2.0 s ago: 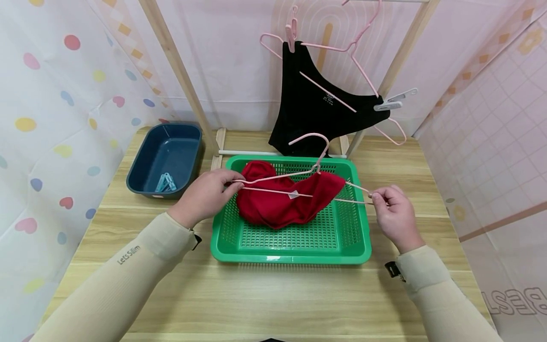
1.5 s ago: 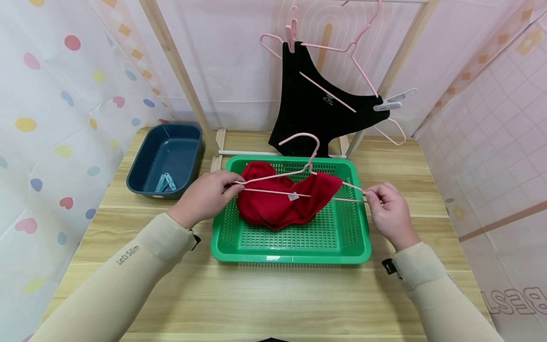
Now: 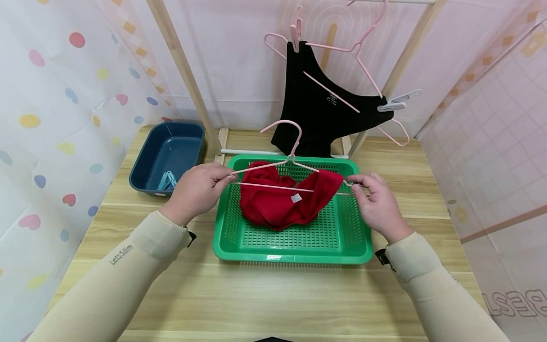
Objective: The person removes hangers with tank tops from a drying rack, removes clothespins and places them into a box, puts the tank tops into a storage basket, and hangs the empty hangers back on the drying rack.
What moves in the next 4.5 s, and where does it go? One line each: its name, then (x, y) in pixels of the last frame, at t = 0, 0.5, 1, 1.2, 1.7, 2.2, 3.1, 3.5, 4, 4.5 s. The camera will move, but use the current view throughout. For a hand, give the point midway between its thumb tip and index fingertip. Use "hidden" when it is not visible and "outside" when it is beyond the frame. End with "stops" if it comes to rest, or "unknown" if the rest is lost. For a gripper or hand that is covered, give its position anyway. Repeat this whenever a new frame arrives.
pink wire hanger: (289, 166) (291, 168) (293, 170) (293, 170) (287, 166) (281, 163) (273, 158) (272, 158) stops
left hand: (222, 183) (226, 182) (229, 182) (228, 182) (221, 183) (217, 175) (210, 173) (209, 172) stops
right hand: (336, 182) (322, 179) (313, 182) (314, 183) (321, 182) (327, 184) (333, 186) stops

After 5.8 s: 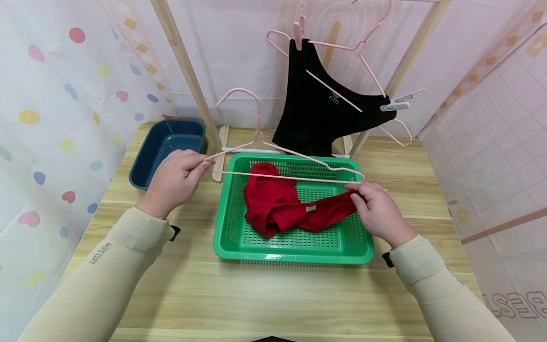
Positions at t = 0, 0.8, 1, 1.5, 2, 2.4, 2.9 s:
pink wire hanger: (260, 146) (262, 145) (265, 142) (270, 130) (274, 113) (272, 86) (265, 57)
left hand: (201, 162) (205, 162) (208, 160) (213, 151) (216, 138) (216, 120) (213, 104)
right hand: (335, 190) (326, 205) (330, 200) stops

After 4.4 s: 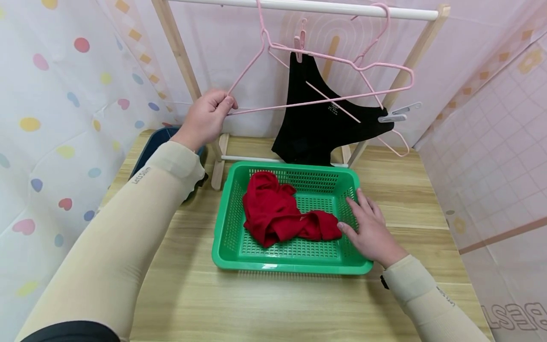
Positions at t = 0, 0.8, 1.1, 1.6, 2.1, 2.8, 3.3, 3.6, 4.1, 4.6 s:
pink wire hanger: (268, 49) (275, 67) (275, 68) (270, 68) (259, 64) stops
left hand: (223, 105) (227, 106) (228, 103) (226, 94) (225, 104) (220, 135) (228, 179) (230, 194) (233, 202) (233, 204)

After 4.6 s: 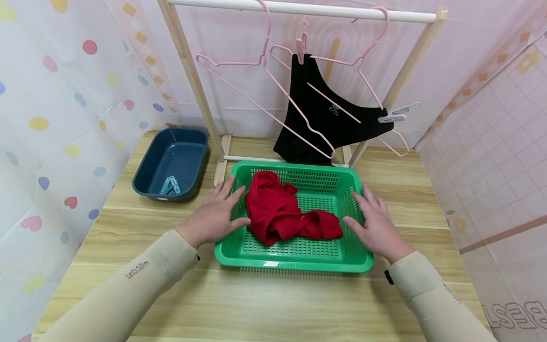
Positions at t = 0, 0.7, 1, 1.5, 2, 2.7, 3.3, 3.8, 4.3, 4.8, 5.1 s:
pink wire hanger: (356, 66) (356, 66) (356, 66) (356, 66) (357, 67) (372, 62) (380, 62) (390, 77) (389, 101) (378, 123) (367, 135)
black tank top: (323, 121) (323, 121) (323, 121) (322, 121) (325, 122) (332, 119) (337, 119) (342, 128) (343, 144) (340, 157) (338, 166)
pink clothespin: (301, 48) (301, 48) (301, 48) (301, 47) (302, 49) (314, 41) (320, 38) (328, 52) (330, 78) (322, 103) (312, 119)
pale gray clothespin: (394, 117) (394, 117) (394, 117) (392, 119) (396, 119) (408, 121) (415, 125) (424, 139) (424, 159) (416, 173) (406, 180)
right hand: (335, 204) (374, 161) (381, 135) (371, 137) (376, 139) (385, 140) (390, 144) (397, 158) (398, 177) (392, 192) (386, 199)

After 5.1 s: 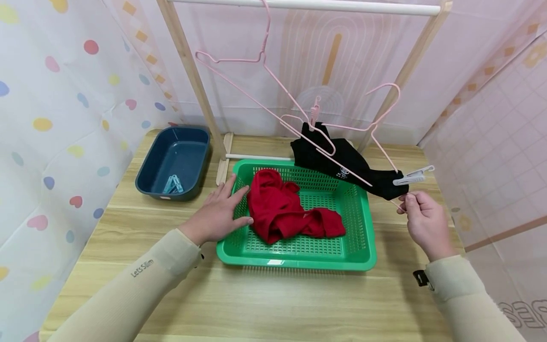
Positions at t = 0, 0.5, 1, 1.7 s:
pink wire hanger: (369, 132) (351, 150) (340, 162) (330, 178)
black tank top: (340, 163) (333, 173) (328, 180) (326, 188)
pink clothespin: (314, 116) (297, 141) (287, 158) (275, 178)
pale gray clothespin: (410, 178) (395, 189) (387, 197) (380, 205)
right hand: (389, 197) (378, 209) (373, 215) (370, 223)

